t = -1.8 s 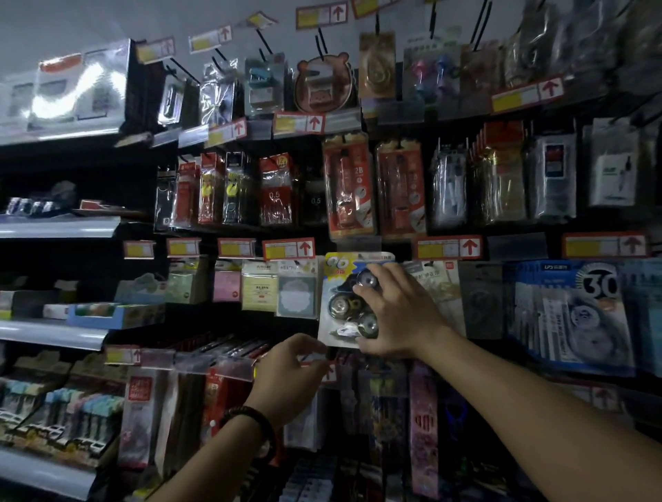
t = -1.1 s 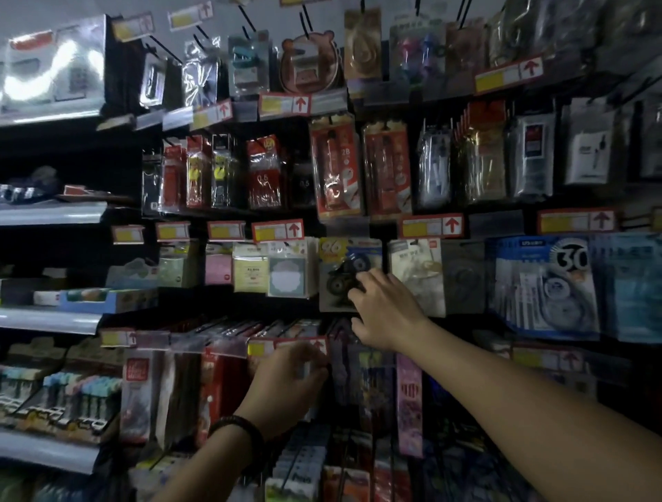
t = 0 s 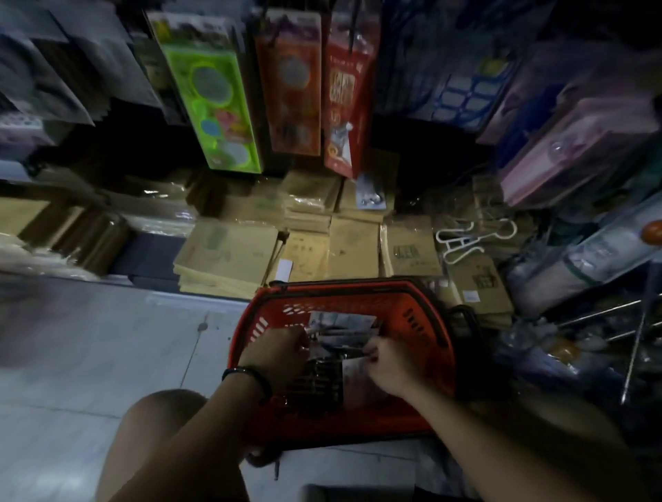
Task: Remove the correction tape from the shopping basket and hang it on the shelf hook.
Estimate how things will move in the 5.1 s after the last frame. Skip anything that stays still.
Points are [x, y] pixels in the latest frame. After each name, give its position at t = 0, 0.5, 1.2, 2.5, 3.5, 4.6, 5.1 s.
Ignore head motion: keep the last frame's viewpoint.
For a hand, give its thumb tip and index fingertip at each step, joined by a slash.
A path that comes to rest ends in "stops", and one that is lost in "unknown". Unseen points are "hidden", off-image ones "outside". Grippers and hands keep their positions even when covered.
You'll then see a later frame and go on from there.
blue 30 correction tape pack: hidden [341, 324] [314, 323] [303, 334] [303, 317] outside hidden
yellow 96 correction tape three-pack: hidden hidden hidden [346, 343] [406, 339] hidden hidden
left hand: [305, 346]/[307, 346] [320, 357]/[310, 346] [327, 309]/[330, 319] [301, 334]/[302, 330] [295, 325]/[307, 315] unknown
right hand: [362, 364]/[360, 361] [359, 339]/[369, 326] [350, 346]/[348, 342] [366, 351]/[365, 351] [485, 327]/[485, 345] unknown

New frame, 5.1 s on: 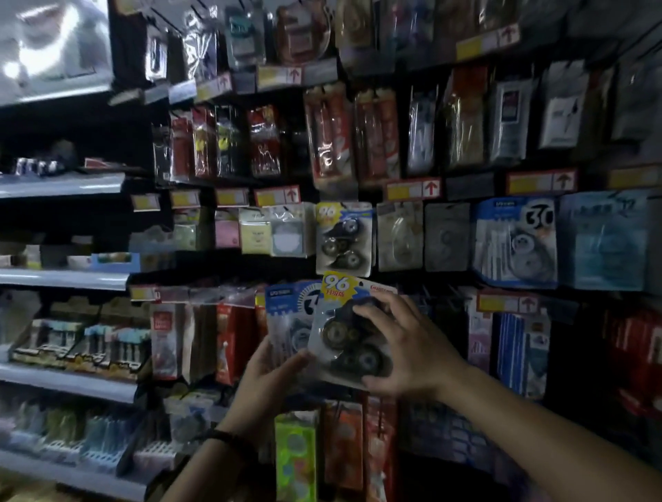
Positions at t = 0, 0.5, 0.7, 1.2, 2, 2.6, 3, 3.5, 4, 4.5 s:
blue 30 correction tape pack: [294, 326] [266, 287] [272, 284] [281, 282] [314, 284] [473, 262] [531, 255] [520, 245] stops
yellow 96 correction tape three-pack: [352, 333] [341, 259] [339, 239] stops
left hand: [305, 355]/[301, 333] [267, 296]/[260, 281] [272, 288]/[264, 275] [280, 289]/[275, 276] [306, 285]/[307, 276] [466, 282]/[454, 267] [496, 303]/[492, 289] [494, 302]/[488, 290] [463, 341]/[458, 327] outside
right hand: [361, 382]/[356, 306] [345, 295]/[339, 244] [345, 281]/[339, 230] [339, 276]/[339, 226] [340, 298]/[335, 250] [474, 302]/[476, 240] [522, 284]/[533, 229] [525, 271]/[525, 224] [520, 283]/[515, 250] outside/[455, 495]

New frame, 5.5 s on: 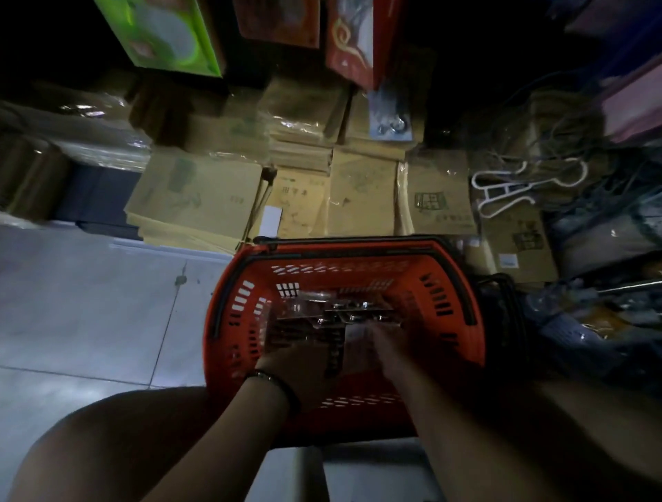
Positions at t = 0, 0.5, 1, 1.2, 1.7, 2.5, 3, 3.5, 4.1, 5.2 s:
yellow 96 correction tape three-pack: hidden hidden [372, 314] [369, 323] outside hidden hidden hidden hidden hidden
right hand: [363, 324]/[365, 330] [357, 294]/[357, 302] [381, 317]/[382, 323] [383, 327]/[384, 323] [422, 378]/[414, 361] unknown

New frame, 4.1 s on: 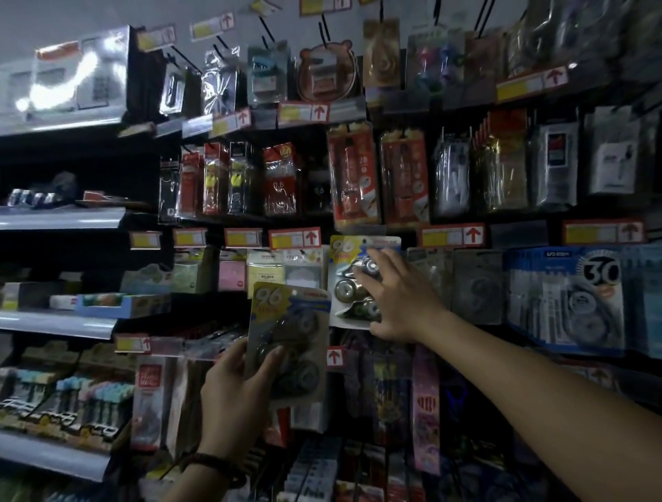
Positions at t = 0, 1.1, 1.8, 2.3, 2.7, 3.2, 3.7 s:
yellow 96 correction tape three-pack: [364, 283] [378, 274] [378, 274] hidden hidden hidden hidden
yellow 96 correction tape three-pack: [289, 344] [315, 340] [369, 296] [365, 284] [360, 289] [369, 288] [379, 345]
left hand: [279, 349]/[275, 344] [306, 343]/[306, 336] [342, 362]/[337, 331] [346, 371]/[347, 355] [347, 385]/[346, 370] [347, 422]/[347, 406] outside
right hand: [369, 327]/[359, 266] [333, 379]/[332, 300] [380, 344]/[368, 276] [376, 331]/[363, 267] [358, 332]/[354, 269] [372, 330]/[364, 298] outside

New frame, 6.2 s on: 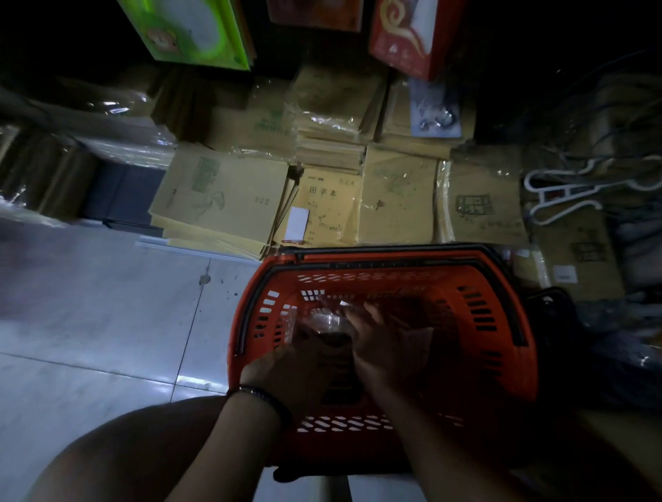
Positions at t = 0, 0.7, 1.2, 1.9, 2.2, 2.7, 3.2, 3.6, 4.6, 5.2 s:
beige correction tape pack: [336, 319] [399, 491] hidden hidden hidden hidden hidden hidden hidden hidden
left hand: [339, 367]/[329, 350] [305, 345]/[360, 353] unknown
right hand: [350, 329]/[345, 309] [445, 426]/[419, 422] unknown

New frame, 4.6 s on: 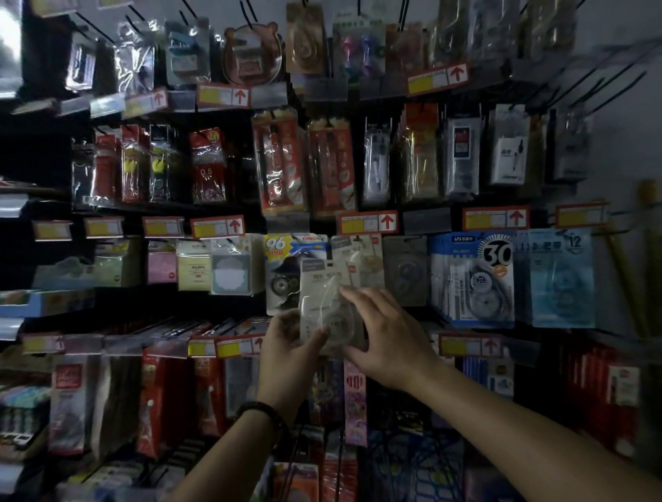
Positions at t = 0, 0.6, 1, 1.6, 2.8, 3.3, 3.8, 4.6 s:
beige correction tape pack: [331, 305] [356, 274] [356, 274] [359, 295] hidden hidden hidden hidden
left hand: [323, 327]/[306, 312] [330, 348]/[315, 317] [332, 359]/[316, 326] outside unknown
right hand: [335, 345]/[345, 283] [358, 308]/[362, 258] [360, 302]/[358, 259] [362, 462]/[362, 428] outside unknown

